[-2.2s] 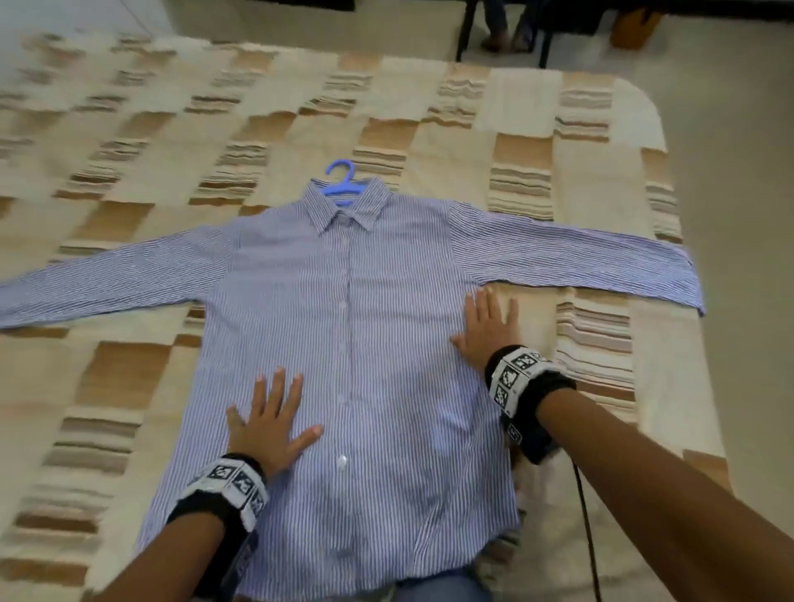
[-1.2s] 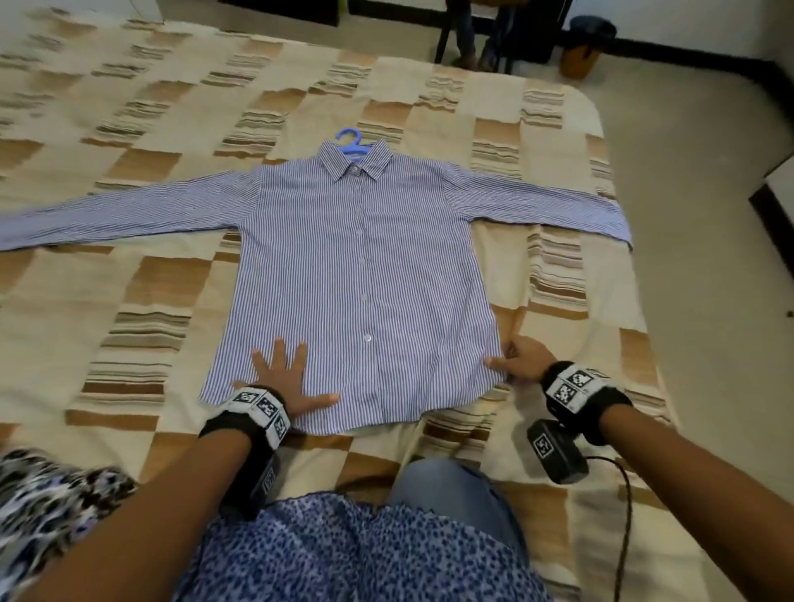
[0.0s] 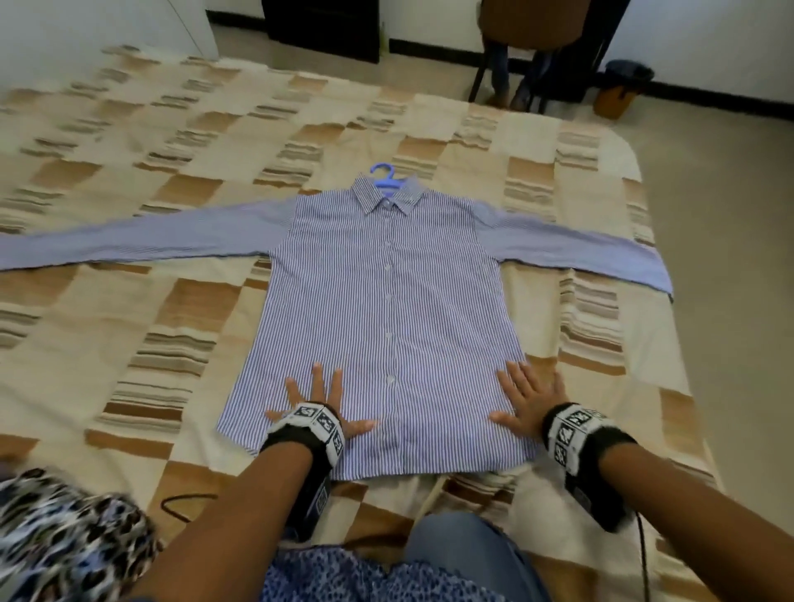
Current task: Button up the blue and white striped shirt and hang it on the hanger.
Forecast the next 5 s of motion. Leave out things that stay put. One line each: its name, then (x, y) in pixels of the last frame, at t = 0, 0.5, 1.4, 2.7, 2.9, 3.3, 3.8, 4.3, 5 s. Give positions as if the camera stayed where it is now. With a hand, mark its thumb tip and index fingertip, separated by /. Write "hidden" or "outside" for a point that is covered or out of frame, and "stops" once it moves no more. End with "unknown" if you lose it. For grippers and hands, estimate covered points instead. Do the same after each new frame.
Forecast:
blue and white striped shirt: (387, 317) (387, 317) (387, 317) (398, 238) (429, 85) outside outside outside outside
blue plastic hanger: (387, 181) (387, 181) (387, 181) (407, 83) outside outside outside outside outside
left hand: (379, 423)/(332, 371) (371, 284)/(357, 257) (370, 263)/(324, 215) (348, 198)/(335, 204) outside outside outside outside outside
right hand: (482, 411)/(503, 372) (390, 281)/(397, 249) (400, 239)/(429, 209) (420, 74)/(422, 59) outside outside outside outside outside

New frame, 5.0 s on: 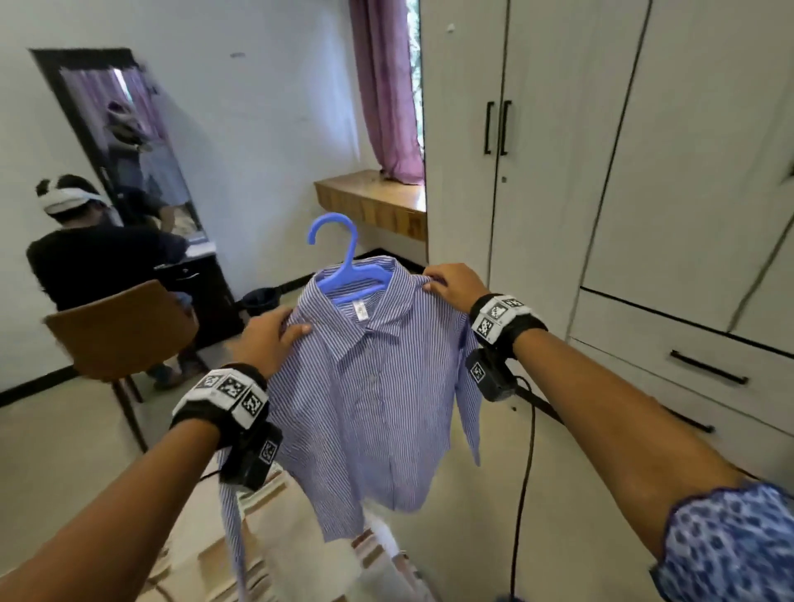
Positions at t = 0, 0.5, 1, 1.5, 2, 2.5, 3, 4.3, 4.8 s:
blue and white striped shirt: (372, 403) (657, 382) (720, 366) (747, 488) outside outside hidden hidden hidden
blue plastic hanger: (349, 272) (693, 309) (765, 300) outside outside hidden hidden hidden hidden
left hand: (306, 327)/(301, 319) (605, 339)/(593, 343) (652, 314)/(644, 316) (715, 421)/(681, 425) outside outside unknown
right hand: (425, 286)/(425, 289) (747, 345)/(748, 351) outside outside outside unknown

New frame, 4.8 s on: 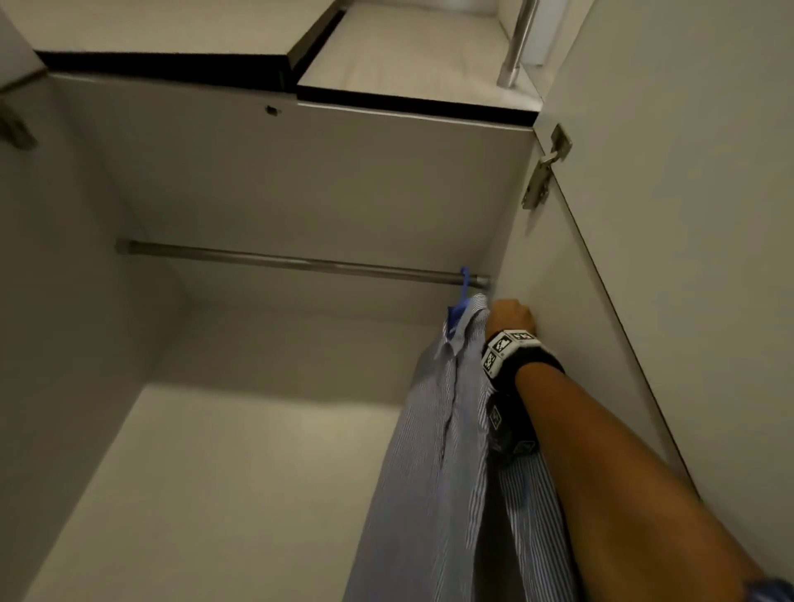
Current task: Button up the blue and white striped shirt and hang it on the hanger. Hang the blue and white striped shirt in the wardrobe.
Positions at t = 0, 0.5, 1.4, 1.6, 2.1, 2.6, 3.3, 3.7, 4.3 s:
blue and white striped shirt: (463, 533) (463, 516) hidden hidden hidden hidden hidden hidden hidden

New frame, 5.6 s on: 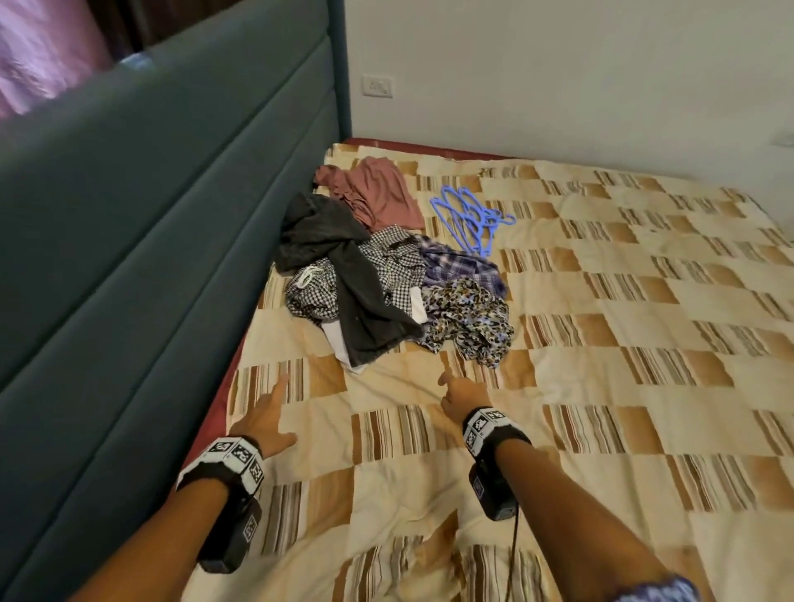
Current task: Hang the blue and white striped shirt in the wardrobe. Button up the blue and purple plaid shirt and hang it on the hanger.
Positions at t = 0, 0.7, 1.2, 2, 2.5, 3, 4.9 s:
blue plastic hanger: (462, 227) (462, 227) (462, 227) (462, 227) (466, 224) (484, 222) (552, 365)
leopard print garment: (465, 320) (465, 320) (465, 320) (465, 320) (465, 320) (465, 320) (452, 306)
left hand: (296, 436)/(283, 372) (268, 385)/(274, 339) (330, 323)/(325, 283) (422, 306)/(419, 294) (416, 302)/(418, 296) (425, 300)/(421, 287) (470, 341)/(483, 313)
right hand: (445, 395)/(441, 381) (416, 388)/(423, 368) (447, 320)/(462, 292) (474, 285)/(471, 271) (474, 257)/(484, 260) (499, 251)/(502, 252) unknown

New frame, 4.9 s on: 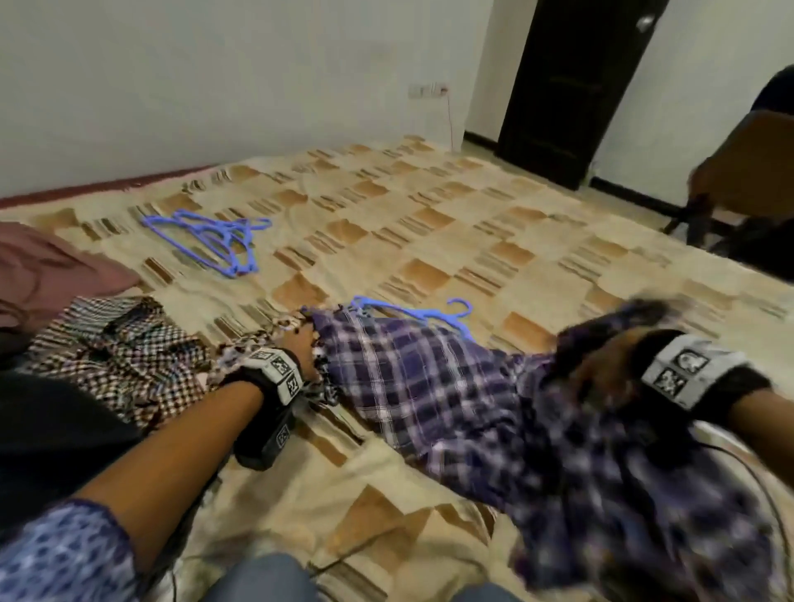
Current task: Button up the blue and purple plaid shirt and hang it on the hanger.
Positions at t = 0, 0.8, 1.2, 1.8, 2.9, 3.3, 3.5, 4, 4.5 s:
blue and purple plaid shirt: hidden (503, 437) (548, 457) (575, 365) (480, 517) (451, 469) (441, 467) (478, 420) (528, 568)
leopard print garment: (261, 354) (206, 350) (170, 347) stops

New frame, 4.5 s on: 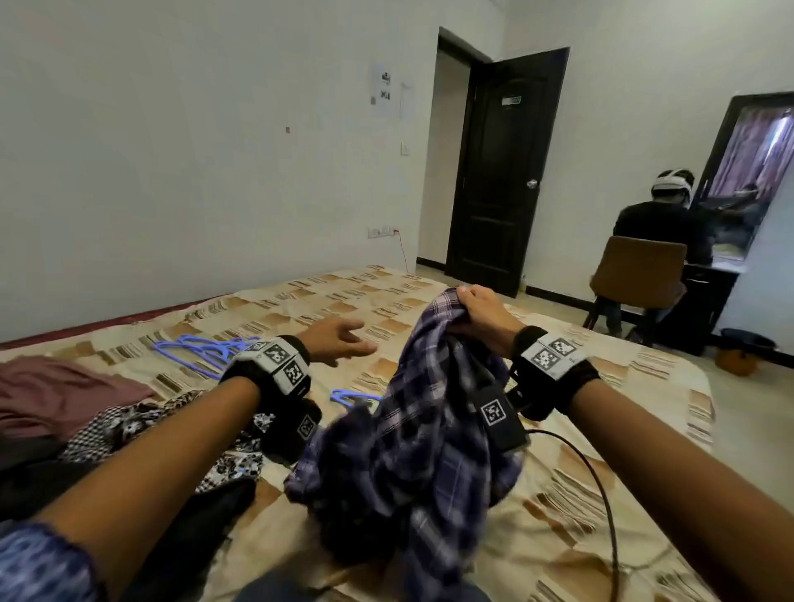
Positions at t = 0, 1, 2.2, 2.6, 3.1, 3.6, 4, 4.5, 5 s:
blue and purple plaid shirt: (416, 441) (292, 458) (360, 434) (383, 407) (384, 481) (384, 479) (384, 460) (363, 474) (380, 478)
left hand: (373, 345)/(363, 321) (229, 308)/(239, 322) (344, 376)/(333, 371) (264, 354)/(267, 353) (334, 435)/(326, 439) (364, 450)/(357, 444) (391, 363)/(374, 372) (291, 328)/(286, 327) (342, 429)/(331, 424)
right hand: (457, 288)/(447, 302) (347, 474)/(338, 456) (434, 327)/(421, 320) (493, 383)/(479, 374) (462, 499)/(450, 489) (416, 465)/(419, 464) (389, 376)/(397, 358) (395, 363)/(393, 358) (459, 484)/(460, 469)

